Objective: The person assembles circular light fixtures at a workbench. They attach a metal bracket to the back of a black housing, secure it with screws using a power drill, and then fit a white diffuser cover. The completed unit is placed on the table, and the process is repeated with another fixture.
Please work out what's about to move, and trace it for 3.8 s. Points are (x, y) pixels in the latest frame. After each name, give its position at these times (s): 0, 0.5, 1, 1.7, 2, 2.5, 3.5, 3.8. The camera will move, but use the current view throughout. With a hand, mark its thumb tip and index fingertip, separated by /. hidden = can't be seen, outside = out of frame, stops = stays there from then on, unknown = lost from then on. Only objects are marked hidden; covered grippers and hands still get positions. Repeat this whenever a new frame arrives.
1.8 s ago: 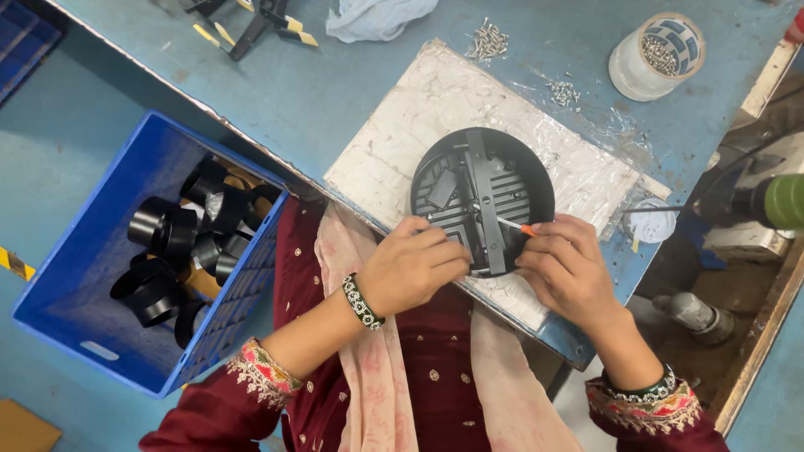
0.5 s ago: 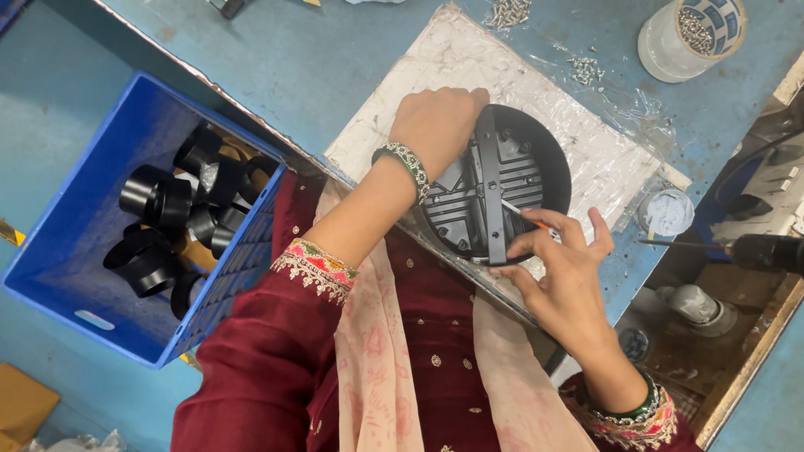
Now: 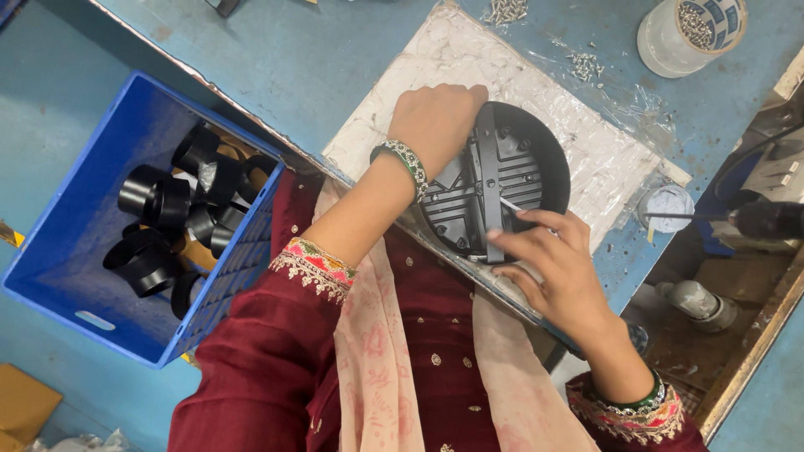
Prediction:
round black light fixture: (491, 181) (491, 181) (490, 181) (490, 182) (495, 180) (497, 209) (499, 201) (499, 199)
flat dark metal bracket: (490, 183) (491, 182) (490, 181) (490, 182) (496, 168) (495, 167) (499, 201) (501, 198)
left hand: (464, 107)/(468, 106) (468, 104)/(469, 105) (456, 229)/(461, 138) (489, 262)/(493, 171) (478, 315)/(519, 211) (494, 294)/(539, 207) (452, 151)/(472, 124) (453, 151)/(474, 121)
right hand: (499, 272)/(495, 239) (499, 262)/(489, 240) (514, 263)/(525, 230) (504, 262)/(516, 253) (513, 252)/(524, 242) (537, 254)/(545, 234) (485, 224)/(533, 139) (491, 204)/(511, 147)

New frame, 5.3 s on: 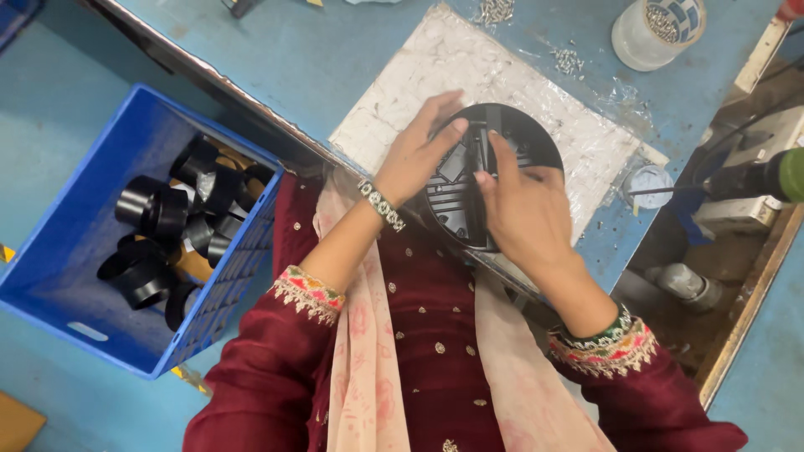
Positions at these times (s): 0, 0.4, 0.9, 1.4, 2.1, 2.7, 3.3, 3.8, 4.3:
round black light fixture: (490, 177) (496, 177) (494, 181) (494, 171) (494, 161) (498, 155) (492, 157) (495, 155) (503, 151)
flat dark metal bracket: (494, 173) (496, 177) (501, 148) (493, 135) (480, 114) hidden hidden hidden hidden
small silver screw: hidden hidden hidden hidden hidden (579, 80) (548, 138) (544, 134) (545, 131)
left hand: (464, 124)/(464, 90) (465, 244)/(463, 233) (475, 186)/(467, 177) (513, 225)/(528, 128) (513, 207)/(521, 130) (517, 196)/(527, 119) (545, 227)/(545, 118) (543, 217)/(535, 119) (542, 209)/(537, 120)
right hand: (482, 177)/(496, 134) (515, 251)/(519, 243) (546, 179)/(544, 175) (554, 167)/(544, 151) (509, 19)/(517, 19) (595, 72)/(598, 64) (553, 139)/(561, 135) (550, 138)/(559, 133) unknown

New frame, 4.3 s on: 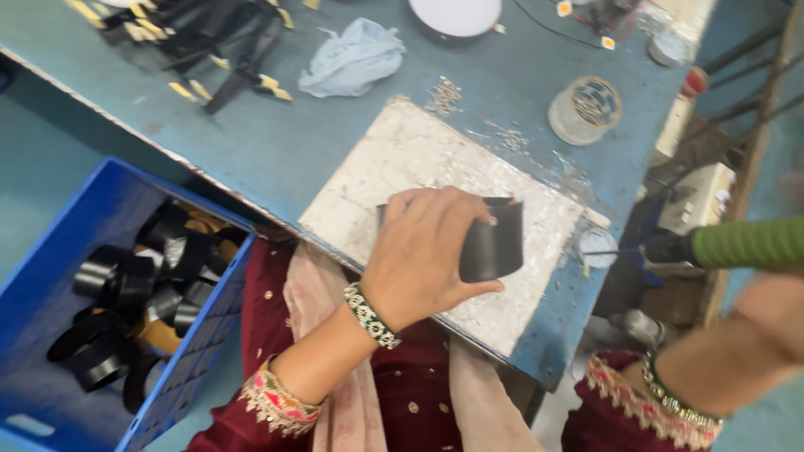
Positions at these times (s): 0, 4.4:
round black light fixture: (459, 239) (373, 203)
green and black power drill: (726, 246) (692, 298)
left hand: (498, 288)/(484, 214) (277, 216)/(309, 178)

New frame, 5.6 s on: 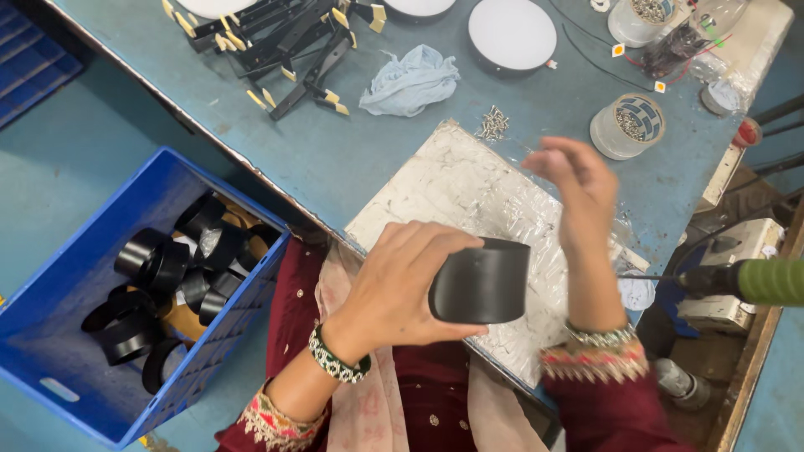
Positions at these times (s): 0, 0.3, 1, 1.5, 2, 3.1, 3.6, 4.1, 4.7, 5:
round black light fixture: (465, 279) (460, 286) (461, 289) (462, 287) (478, 285) (479, 282) (490, 284) stops
green and black power drill: (749, 280) (749, 280) (749, 280) (749, 280) (749, 280) (749, 280) (749, 280) (778, 378) (767, 387) (759, 379)
small silver screw: hidden hidden hidden (529, 154) (514, 281) (529, 271) (527, 274) (529, 275) stops
left hand: (484, 330)/(475, 243) (477, 344)/(472, 261) (482, 344)/(474, 266) (478, 343)/(472, 264) (492, 344)/(502, 259) (507, 335)/(516, 253) (504, 331)/(517, 254) (508, 335)/(522, 259) stops
right hand: (548, 158)/(542, 143) (490, 137)/(493, 132) (487, 130)/(492, 126) (535, 178)/(531, 173) (518, 279)/(525, 275) (532, 275)/(546, 269) unknown

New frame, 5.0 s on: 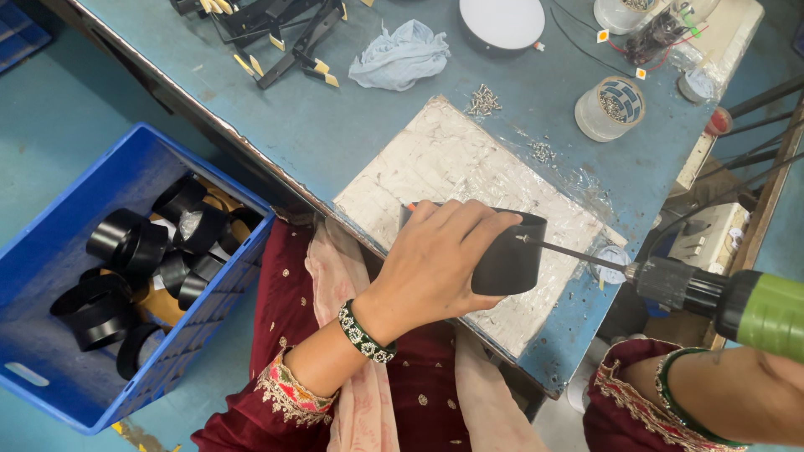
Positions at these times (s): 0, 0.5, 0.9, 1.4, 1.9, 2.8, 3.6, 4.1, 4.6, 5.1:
round black light fixture: (480, 250) (480, 248) (479, 247) (476, 245) (475, 243) (476, 242) (477, 235) (473, 242) (426, 245) (446, 310)
green and black power drill: (731, 301) (725, 298) (717, 293) (713, 289) (709, 279) (690, 274) (692, 272) (693, 271) (708, 309) (726, 308)
small silver screw: (523, 237) (522, 236) (520, 234) (519, 232) (517, 227) (517, 229) (517, 223) (508, 223) hidden hidden
left hand: (498, 297)/(514, 220) (499, 298)/(516, 219) (497, 296)/(512, 215) (497, 296)/(511, 215) (497, 292)/(509, 209) (495, 297)/(512, 211) (497, 293)/(511, 207) (486, 288)/(495, 204) (422, 290)/(411, 203) (382, 290)/(409, 211)
right hand: (750, 362)/(783, 357) (753, 359)/(786, 354) (755, 358)/(787, 353) (755, 349)/(788, 347) (757, 341)/(792, 339) (761, 330)/(794, 327) unknown

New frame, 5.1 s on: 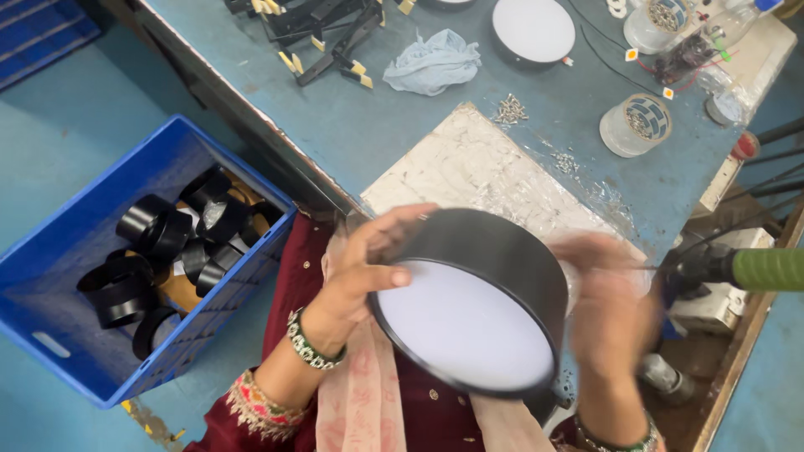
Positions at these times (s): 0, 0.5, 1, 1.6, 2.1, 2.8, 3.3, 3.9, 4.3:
round black light fixture: (467, 301) (458, 272) (456, 282) (453, 307) (431, 291) (510, 284) (487, 244) (484, 234) (481, 235)
flat dark metal bracket: hidden hidden hidden hidden hidden hidden (484, 218) (479, 242) (478, 234)
left hand: (409, 277)/(436, 206) (406, 243)/(404, 214) (387, 284)/(375, 222) (405, 262)/(418, 219) (387, 254)/(392, 224) (372, 264)/(390, 250) (390, 277)/(389, 246) (446, 207)/(438, 180) (459, 189)/(456, 185)
right hand: (582, 286)/(578, 265) (523, 290)/(520, 260) (552, 309)/(541, 237) (530, 290)/(493, 274) (482, 330)/(487, 280) (512, 335)/(572, 298) (480, 306)/(499, 295) (545, 275)/(555, 254) (515, 286)/(528, 247)

